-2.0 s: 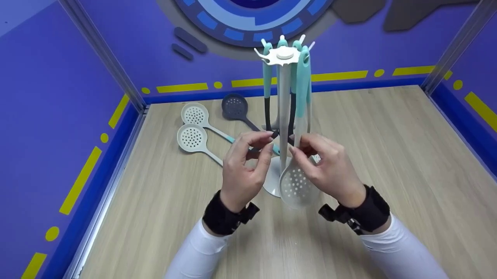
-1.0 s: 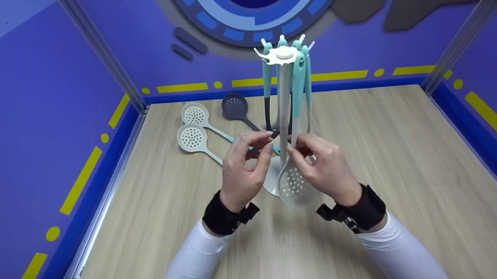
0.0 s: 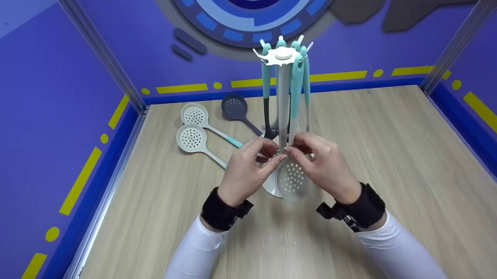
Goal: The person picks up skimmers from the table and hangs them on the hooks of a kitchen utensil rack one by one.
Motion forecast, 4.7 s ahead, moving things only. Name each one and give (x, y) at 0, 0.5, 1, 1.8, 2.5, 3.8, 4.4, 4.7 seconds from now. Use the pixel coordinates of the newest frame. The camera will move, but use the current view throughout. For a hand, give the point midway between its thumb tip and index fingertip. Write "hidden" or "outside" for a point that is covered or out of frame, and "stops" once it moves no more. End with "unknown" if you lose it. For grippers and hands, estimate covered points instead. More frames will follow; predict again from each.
right hand: (291, 150) (291, 149) (301, 140) (311, 129) (310, 134) stops

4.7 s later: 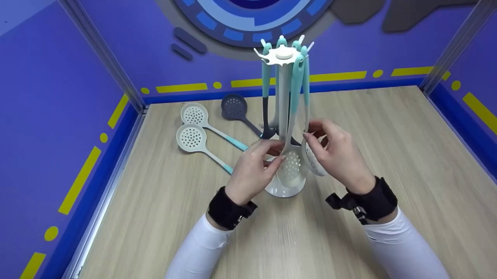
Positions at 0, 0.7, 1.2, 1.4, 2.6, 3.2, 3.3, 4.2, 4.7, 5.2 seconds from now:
left hand: (287, 155) (286, 153) (277, 147) (273, 145) (229, 144) (221, 162) (221, 163) (222, 164) (226, 159) (229, 154)

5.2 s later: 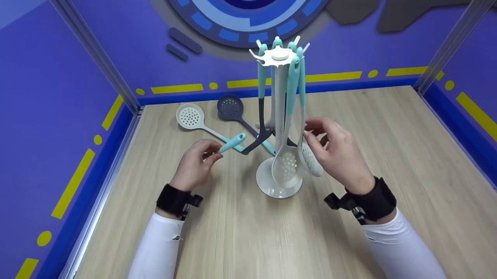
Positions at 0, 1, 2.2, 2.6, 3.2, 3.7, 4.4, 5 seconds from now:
white perforated ladle with teal handle: (216, 154) (237, 152) (259, 139) (267, 137) (272, 136) stops
left hand: (225, 155) (243, 151) (265, 139) (273, 137) (278, 135) stops

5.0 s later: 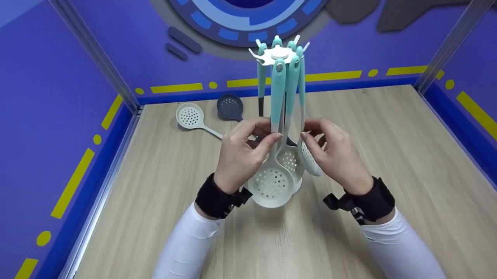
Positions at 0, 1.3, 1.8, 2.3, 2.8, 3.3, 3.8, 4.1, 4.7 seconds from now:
left hand: (280, 134) (278, 136) (277, 136) (277, 138) (276, 141) (274, 143) (267, 142) (254, 136) (234, 131)

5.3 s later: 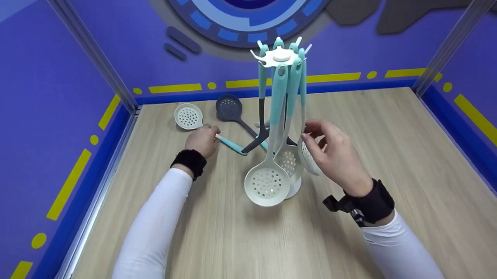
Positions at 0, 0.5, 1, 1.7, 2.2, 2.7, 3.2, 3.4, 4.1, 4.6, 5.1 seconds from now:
white skimmer with teal handle: (211, 133) (212, 133) (212, 134) (209, 135) (201, 124) (200, 126) (212, 123) (220, 124) (240, 127) (241, 124) (242, 120)
left hand: (222, 140) (221, 139) (221, 141) (220, 142) (212, 130) (207, 124) (215, 120) (223, 121) (241, 122) (243, 120) (246, 115)

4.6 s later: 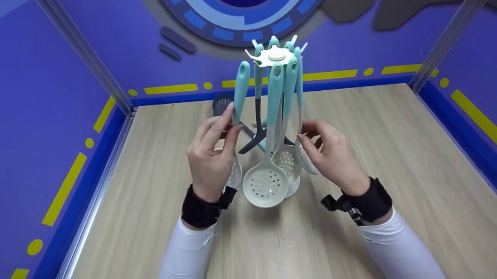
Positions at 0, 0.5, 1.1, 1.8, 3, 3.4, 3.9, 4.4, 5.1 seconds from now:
white skimmer with teal handle: (235, 127) (236, 123) (241, 122) (247, 123) (252, 127) (252, 127) (254, 127) stops
left hand: (239, 121) (242, 116) (246, 115) (251, 117) (255, 120) (255, 120) (256, 121) (259, 122) (260, 122)

